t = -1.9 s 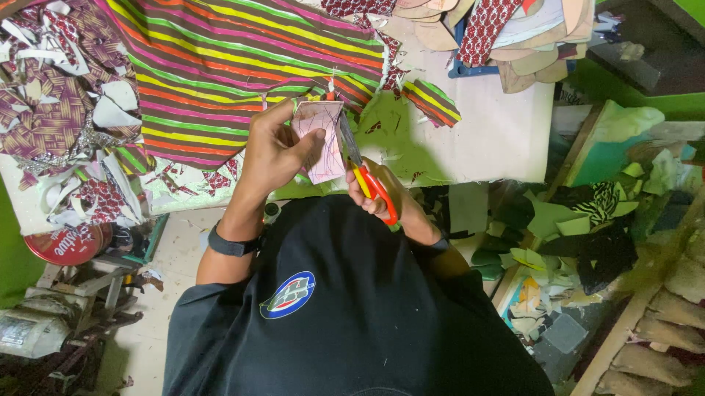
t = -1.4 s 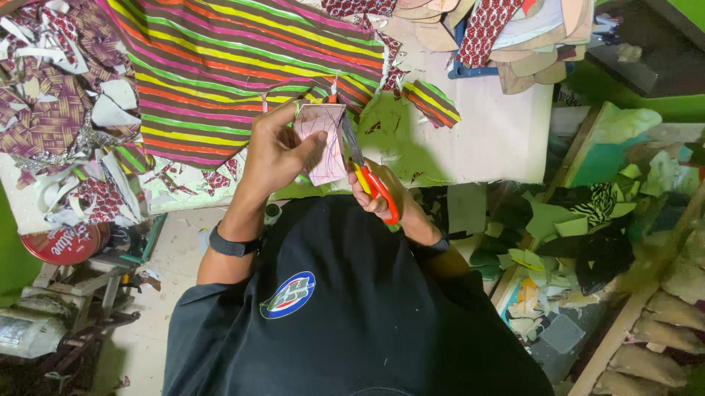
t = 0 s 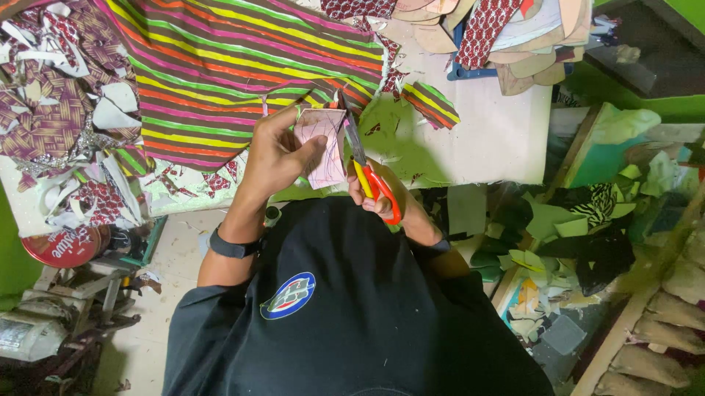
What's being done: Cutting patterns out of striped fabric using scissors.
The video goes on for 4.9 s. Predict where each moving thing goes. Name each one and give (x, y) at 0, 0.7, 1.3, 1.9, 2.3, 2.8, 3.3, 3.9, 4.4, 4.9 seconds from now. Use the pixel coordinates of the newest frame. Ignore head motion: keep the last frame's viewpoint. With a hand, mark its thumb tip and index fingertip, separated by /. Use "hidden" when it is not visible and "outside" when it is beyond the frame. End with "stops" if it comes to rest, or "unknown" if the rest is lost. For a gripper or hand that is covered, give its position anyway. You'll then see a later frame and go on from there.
scissors with orange and yellow handles: (362, 164) (365, 165) (400, 102) (387, 100) (386, 148) (373, 164) stops
pink paper pattern template: (323, 147) (310, 139) (339, 138) (343, 142) (313, 127) (323, 124) (324, 123) (325, 125) stops
left hand: (324, 138)/(322, 124) (313, 134)/(309, 111) (343, 136)/(339, 114) (342, 128)/(345, 116) (310, 112)/(309, 97) (320, 107)/(319, 96) (322, 105)/(321, 92) (322, 109)/(322, 94) (322, 111)/(321, 99) (324, 113)/(323, 101)
right hand: (379, 196)/(351, 182) (382, 212)/(355, 180) (360, 143)/(369, 119) (351, 140)/(363, 119) (374, 186)/(372, 157) (366, 212)/(363, 176) (367, 204)/(363, 179) (374, 186)/(365, 184) (398, 215)/(364, 188) (396, 220)/(368, 186)

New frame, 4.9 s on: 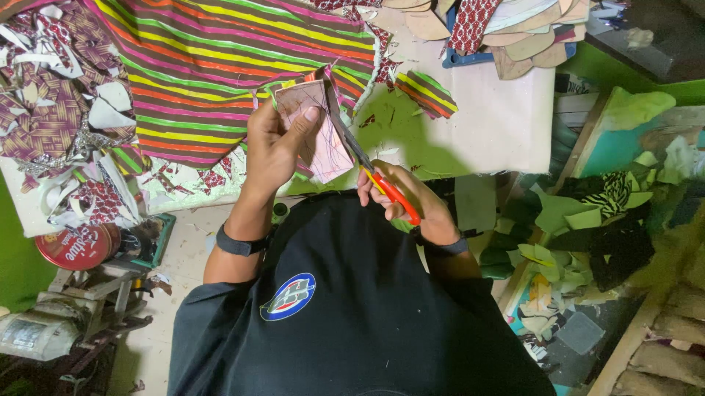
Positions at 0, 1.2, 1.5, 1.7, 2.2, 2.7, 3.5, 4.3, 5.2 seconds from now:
scissors with orange and yellow handles: (368, 167) (367, 166) (378, 143) (369, 132) (393, 130) (367, 160) (310, 170) (313, 170) (305, 186)
pink paper pattern template: (316, 130) (308, 127) (266, 127) (266, 140) (255, 158) (234, 167) (205, 179) (196, 181) (191, 172)
large multicolored striped fabric: (236, 67) (239, 68) (234, 71) (228, 76) (221, 87) (225, 89) (189, 97) (175, 109) (160, 110)
left hand: (314, 112)/(313, 100) (306, 109)/(303, 92) (259, 110)/(254, 95) (259, 124)/(254, 112) (245, 144)/(242, 135) (224, 155)/(222, 142) (200, 163)/(203, 148) (191, 165)/(193, 149) (185, 156)/(189, 141)
right hand: (391, 219)/(364, 184) (385, 219)/(362, 184) (369, 167)/(371, 162) (366, 151)/(378, 149) (391, 157)/(370, 141) (358, 192)/(337, 164) (290, 197)/(293, 175) (292, 202)/(297, 176) (293, 217)/(292, 189)

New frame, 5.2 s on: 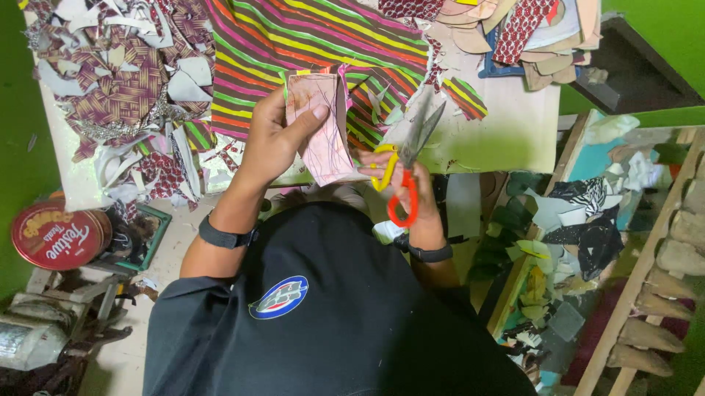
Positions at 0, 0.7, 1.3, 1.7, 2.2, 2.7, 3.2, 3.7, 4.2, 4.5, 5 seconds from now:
scissors with orange and yellow handles: (405, 161) (367, 170) (360, 166) (354, 164) stops
pink paper pattern template: (321, 129) (323, 120) (327, 119) (319, 119) (310, 116) stops
large multicolored striped fabric: (311, 58) (325, 49) (329, 49) (327, 47) (325, 46) (323, 45) (325, 45) (326, 42) (324, 47) stops
left hand: (321, 111)/(326, 95) (325, 101)/(326, 79) (329, 101)/(331, 85) (320, 97)/(321, 83) (311, 96)/(312, 79) (310, 96)/(310, 80) (313, 96)/(312, 74) (310, 97)/(310, 80) (310, 99)/(312, 83) (310, 99)/(310, 82) (307, 100)/(306, 80)
right hand: (398, 189)/(381, 165) (372, 205)/(352, 182) (351, 195)/(347, 169) (341, 198)/(345, 167) (344, 189)/(338, 175) (354, 195)/(337, 175) (358, 199)/(341, 179) (373, 200)/(335, 178) (350, 168)/(340, 181) (346, 186)/(337, 178) (351, 198)/(339, 177)

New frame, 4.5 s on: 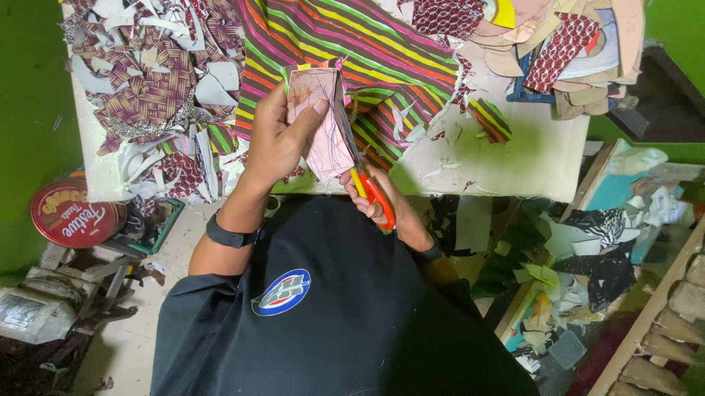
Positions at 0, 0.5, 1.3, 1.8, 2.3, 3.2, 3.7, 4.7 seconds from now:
left hand: (324, 104)/(325, 87) (321, 104)/(321, 85) (324, 110)/(322, 93) (324, 109)/(322, 90) (323, 108)/(323, 95) (321, 108)/(319, 95) (320, 109)/(318, 96) (320, 106)/(308, 89)
right hand: (355, 190)/(346, 181) (358, 203)/(349, 181) (365, 211)/(347, 180) (368, 213)/(347, 180) (372, 219)/(352, 189) (377, 215)/(346, 179) (374, 216)/(347, 182) (368, 215)/(348, 180)

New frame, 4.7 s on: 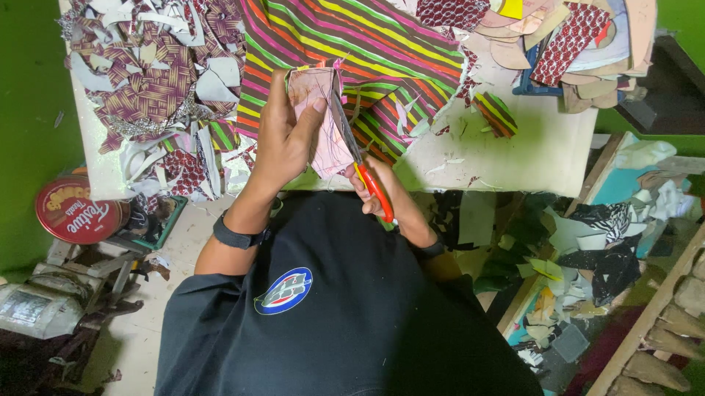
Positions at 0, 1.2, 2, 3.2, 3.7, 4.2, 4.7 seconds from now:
scissors with orange and yellow handles: (358, 163) (364, 164) (401, 150) (394, 187) (383, 192) (387, 187) (390, 185)
pink paper pattern template: (321, 122) (306, 138) (336, 148) (327, 140) (340, 137) (353, 150) (367, 149)
large multicolored striped fabric: (343, 52) (343, 54) (357, 64) (358, 57) (371, 65) (384, 70) (397, 68)
left hand: (322, 100)/(309, 82) (307, 117)/(295, 85) (343, 130)/(337, 102) (330, 122)/(319, 92) (344, 120)/(332, 88) (356, 131)/(349, 100) (373, 129)/(367, 98)
right hand: (371, 211)/(350, 174) (356, 179)/(353, 187) (381, 166)/(385, 161) (403, 213)/(372, 194) (376, 223)/(371, 201) (381, 213)/(380, 192) (385, 205)/(380, 186)

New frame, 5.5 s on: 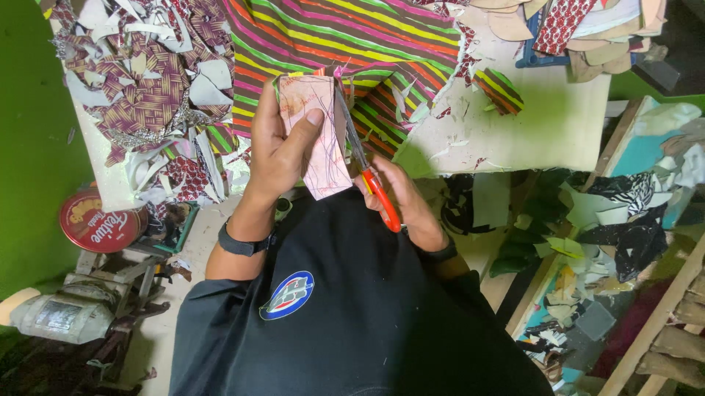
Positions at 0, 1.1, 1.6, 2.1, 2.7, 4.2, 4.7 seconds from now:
scissors with orange and yellow handles: (365, 168) (351, 181) (359, 180) (358, 180) (356, 183) (360, 177) (363, 175)
pink paper pattern template: (316, 135) (307, 147) (308, 148) (308, 147) (310, 151) (325, 156) (329, 158)
large multicolored striped fabric: (335, 47) (319, 56) (322, 57) (325, 55) (329, 58) (339, 56) (339, 57)
left hand: (317, 112)/(311, 81) (309, 125)/(303, 97) (310, 125)/(305, 100) (310, 125)/(305, 100) (311, 130)/(304, 95) (330, 135)/(328, 110) (334, 138)/(332, 112)
right hand: (366, 198)/(354, 172) (360, 222)/(350, 191) (362, 180)/(355, 184) (363, 175)/(354, 188) (349, 209)/(351, 193) (366, 231)/(354, 191) (371, 228)/(352, 181)

